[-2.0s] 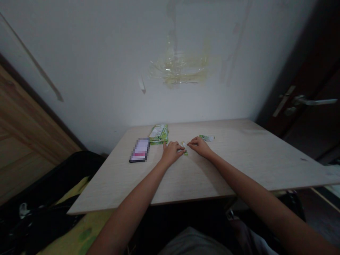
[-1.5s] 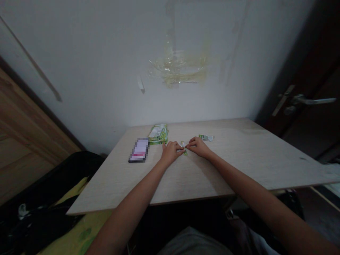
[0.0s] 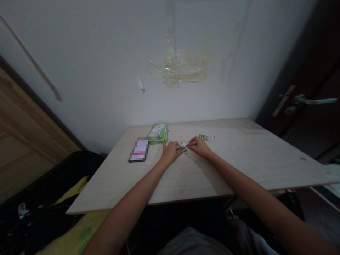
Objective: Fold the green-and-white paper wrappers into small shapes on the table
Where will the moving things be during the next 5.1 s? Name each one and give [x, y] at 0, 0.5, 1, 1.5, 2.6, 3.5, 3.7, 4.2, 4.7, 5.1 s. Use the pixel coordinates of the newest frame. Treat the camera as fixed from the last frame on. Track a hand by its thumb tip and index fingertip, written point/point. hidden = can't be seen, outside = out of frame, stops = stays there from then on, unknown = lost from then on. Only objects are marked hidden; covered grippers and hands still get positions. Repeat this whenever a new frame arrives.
right hand: [188, 146]/[187, 146] [187, 146]/[186, 145] [186, 144]/[185, 143] [185, 145]/[184, 144] [185, 144]/[185, 143] [186, 148]/[185, 143] [186, 150]/[185, 143] stops

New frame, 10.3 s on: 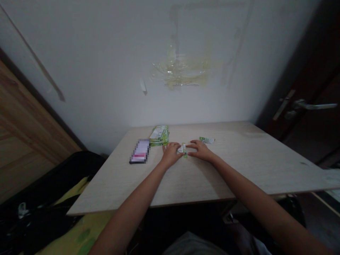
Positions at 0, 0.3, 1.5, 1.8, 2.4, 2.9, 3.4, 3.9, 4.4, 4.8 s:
right hand: [188, 155]/[186, 147] [188, 149]/[187, 148] [188, 147]/[187, 148] [188, 148]/[187, 149] [188, 148]/[187, 149] [190, 148]/[188, 147] [191, 148]/[188, 148] [191, 150]/[187, 149] [191, 151]/[188, 151] [189, 152]/[188, 150]

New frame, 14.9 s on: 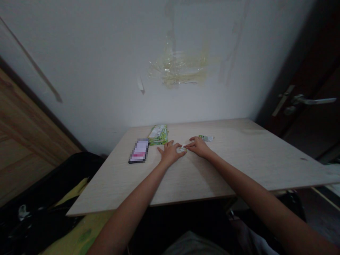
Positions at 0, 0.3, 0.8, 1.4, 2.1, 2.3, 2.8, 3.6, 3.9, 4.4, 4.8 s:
left hand: [185, 152]/[181, 147] [186, 152]/[181, 146] [184, 152]/[182, 149] [182, 152]/[182, 149] [181, 152]/[181, 149] [181, 152]/[181, 149] [180, 151]/[180, 148] stops

